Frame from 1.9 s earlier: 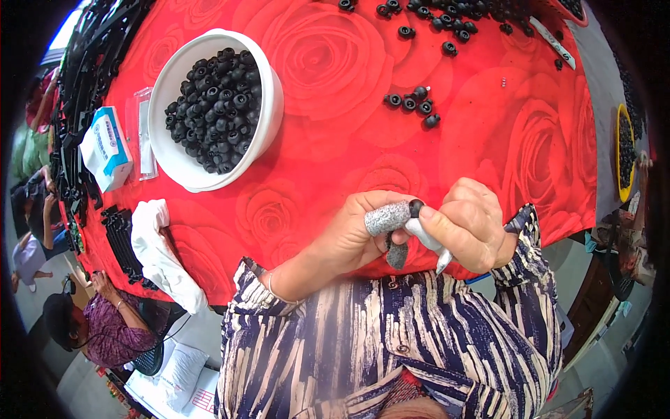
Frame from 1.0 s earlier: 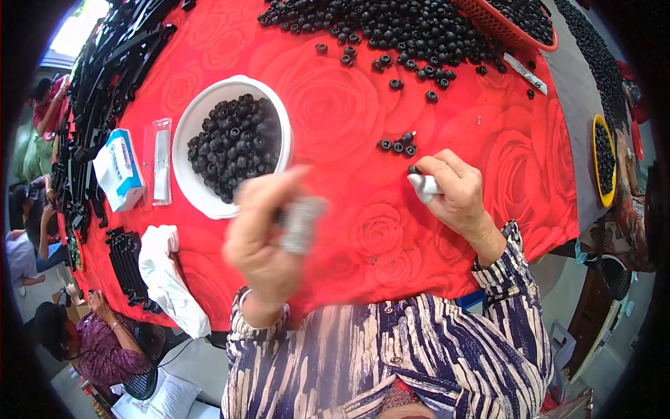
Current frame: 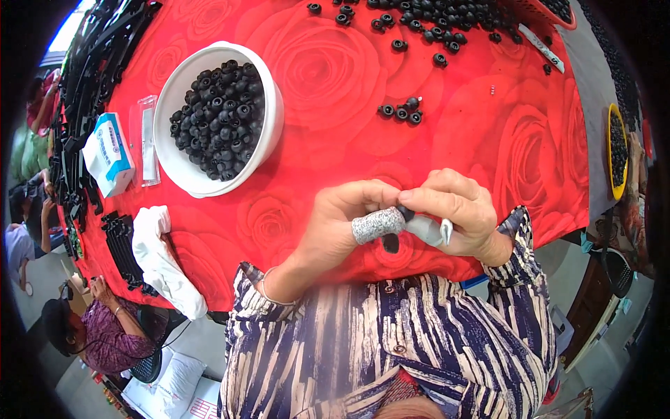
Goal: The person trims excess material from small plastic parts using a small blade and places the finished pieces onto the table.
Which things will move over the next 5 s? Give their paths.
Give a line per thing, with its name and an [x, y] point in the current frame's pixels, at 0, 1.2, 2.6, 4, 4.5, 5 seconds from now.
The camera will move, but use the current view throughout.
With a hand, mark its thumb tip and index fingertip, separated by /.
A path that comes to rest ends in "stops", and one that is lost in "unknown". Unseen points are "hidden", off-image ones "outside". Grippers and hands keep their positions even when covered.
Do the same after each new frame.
small trimming blade with wrapped handle: [445, 231] [431, 188] [408, 194] [409, 189] [409, 193] [409, 195]
small round black plastic part: [405, 212] [395, 202] [397, 202] [401, 203] stops
right hand: [405, 222]/[406, 195] [426, 208]/[414, 176] [413, 205]/[409, 186] [417, 200]/[410, 179] [416, 203]/[408, 184] [414, 207]/[409, 187]

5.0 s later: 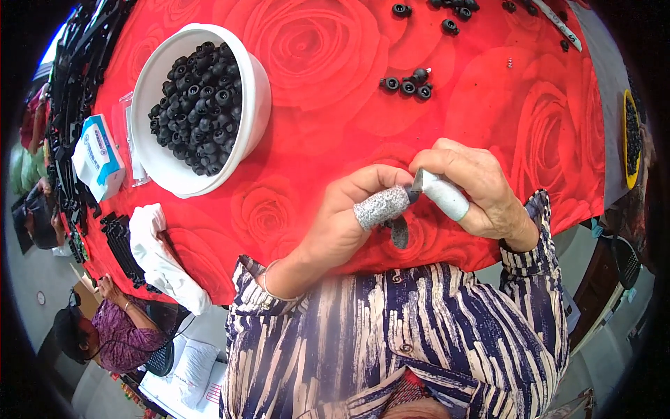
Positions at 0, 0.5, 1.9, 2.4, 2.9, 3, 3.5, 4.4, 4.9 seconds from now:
small trimming blade with wrapped handle: [420, 180] [421, 184] [449, 183] [385, 97] [411, 220] [415, 216] [429, 220] [410, 176] [396, 176]
small round black plastic part: [411, 194] [412, 197] [335, 170] hidden hidden hidden hidden hidden hidden
small round black plastic part: [392, 84] [392, 84] [392, 84] [395, 143] [395, 197] [391, 197] [386, 197] [388, 194] [389, 192]
left hand: [391, 196]/[410, 179] [396, 199]/[413, 184] [334, 182]/[331, 162] [256, 154]/[210, 119] [383, 201]/[389, 190] [383, 204]/[391, 193] [367, 216]/[388, 197] [369, 202]/[389, 181] [370, 199]/[387, 178]
right hand: [426, 193]/[420, 171] [426, 199]/[420, 173] [420, 178]/[432, 167] [401, 95]/[400, 82] [392, 210]/[382, 186] [390, 211]/[382, 187] [383, 218]/[379, 190] [414, 195]/[399, 160] [405, 193]/[396, 165]

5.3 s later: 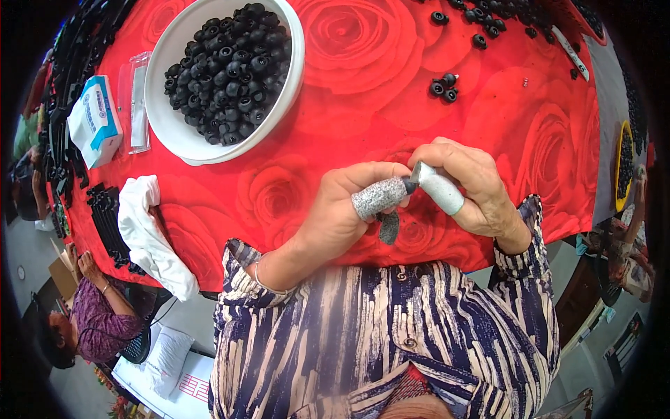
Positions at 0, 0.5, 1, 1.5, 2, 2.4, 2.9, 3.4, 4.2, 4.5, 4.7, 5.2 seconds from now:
small trimming blade with wrapped handle: [418, 173] [426, 197] [416, 169] [413, 174] [418, 199] [437, 225] [432, 173] [413, 172] [420, 170] [414, 173] [414, 175] [427, 199]
small round black plastic part: [409, 185] [400, 168] [413, 184] [408, 183] [412, 190] [413, 186] [411, 189] [411, 186] [406, 183] [407, 186] [407, 187] [395, 176]
left hand: [392, 188]/[408, 169] [384, 176]/[400, 162] [390, 187]/[407, 175] [388, 180]/[404, 174] [395, 184]/[411, 179] [394, 181]/[412, 176] [395, 186]/[411, 176] [392, 184]/[411, 177] [391, 177]/[409, 181] [388, 179]/[411, 180] [389, 182]/[412, 183] [382, 174]/[402, 180]
right hand: [424, 191]/[418, 164] [426, 203]/[421, 181] [424, 182]/[416, 151] [421, 186]/[412, 161] [414, 202]/[414, 166] [419, 205]/[423, 187] [428, 192]/[424, 163] [425, 181]/[416, 161] [427, 179]/[420, 159] [421, 181]/[415, 163] [421, 190]/[416, 167] [426, 206]/[421, 183]

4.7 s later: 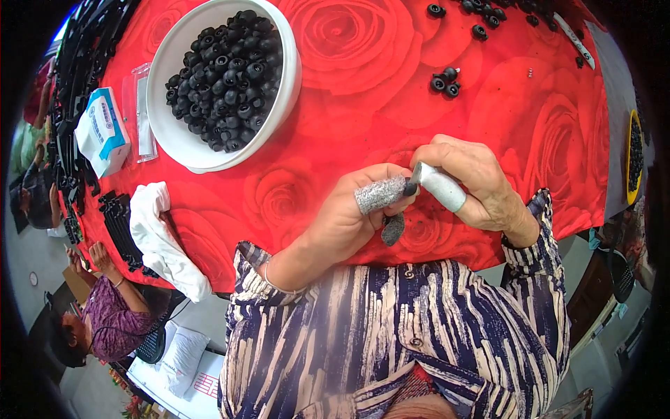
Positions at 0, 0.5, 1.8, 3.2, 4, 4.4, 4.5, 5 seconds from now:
small trimming blade with wrapped handle: [418, 173] [431, 197] [432, 202] [457, 224] [429, 167] [423, 171] stops
small round black plastic part: [409, 186] [397, 175] [419, 187] [421, 190] [413, 185] [416, 186] [414, 185] [409, 184]
left hand: [391, 181]/[416, 181] [384, 173]/[406, 178] [395, 181]/[412, 185] [405, 199]/[420, 186] [407, 199]/[415, 176] [405, 197]/[413, 173] [404, 195]/[413, 172] [394, 190]/[407, 169]
right hand: [426, 188]/[419, 164] [432, 204]/[425, 180] [416, 200]/[414, 179] [423, 213]/[420, 179] [434, 185]/[427, 155] [430, 186]/[424, 161] [430, 187]/[424, 162] [424, 197]/[419, 174]

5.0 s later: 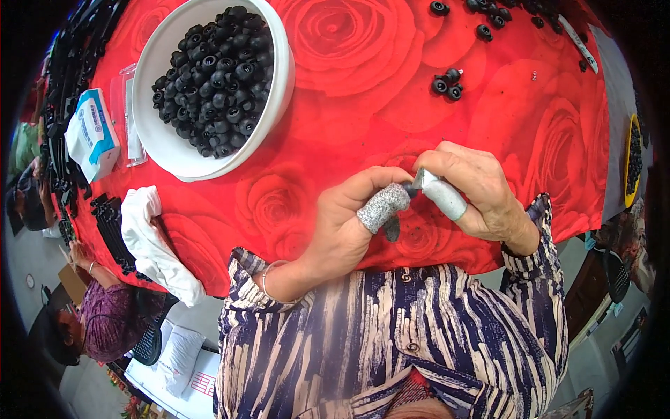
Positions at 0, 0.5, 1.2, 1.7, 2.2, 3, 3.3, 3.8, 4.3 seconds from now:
small trimming blade with wrapped handle: [421, 179] [427, 215] [447, 90] [461, 176] [454, 205] [472, 196] [470, 228] [457, 238] [462, 251]
small round black plastic part: [454, 92] [454, 92] [433, 142] [417, 176] [420, 177] [425, 192] stops
left hand: [394, 196]/[408, 174] [401, 200]/[415, 191] [186, 107]/[143, 90] [399, 179]/[418, 168] [400, 180]/[418, 186] [404, 204]/[427, 192] [401, 201]/[422, 186] [402, 191]/[421, 178] [404, 204]/[425, 183]
right hand: [425, 203]/[421, 179] [421, 211]/[420, 180] [446, 95]/[460, 78] [424, 197]/[415, 170] [413, 199]/[415, 169] [427, 214]/[426, 193] [419, 213]/[427, 185] [420, 215]/[427, 186] [424, 223]/[433, 193]

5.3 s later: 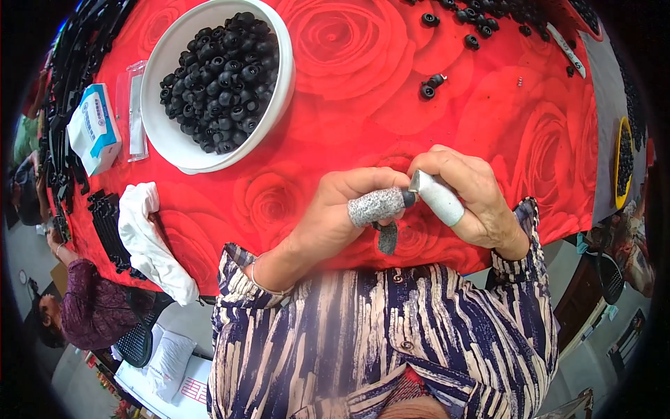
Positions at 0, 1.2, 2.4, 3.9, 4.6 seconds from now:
small trimming blade with wrapped handle: [417, 181] [432, 200] [458, 105] [445, 195] [450, 210]
small round black plastic part: [408, 198] [387, 176] hidden hidden hidden
small round black plastic part: [435, 81] [435, 81] [435, 81] [408, 191] [407, 187]
left hand: [390, 200]/[411, 182] [377, 175]/[397, 175] [265, 150]/[256, 129] [390, 190]/[410, 193] [387, 192]/[406, 180]
right hand: [426, 192]/[419, 174] [419, 226]/[421, 200] [448, 106]/[446, 81] [407, 211]/[406, 182] [401, 208]/[405, 180]

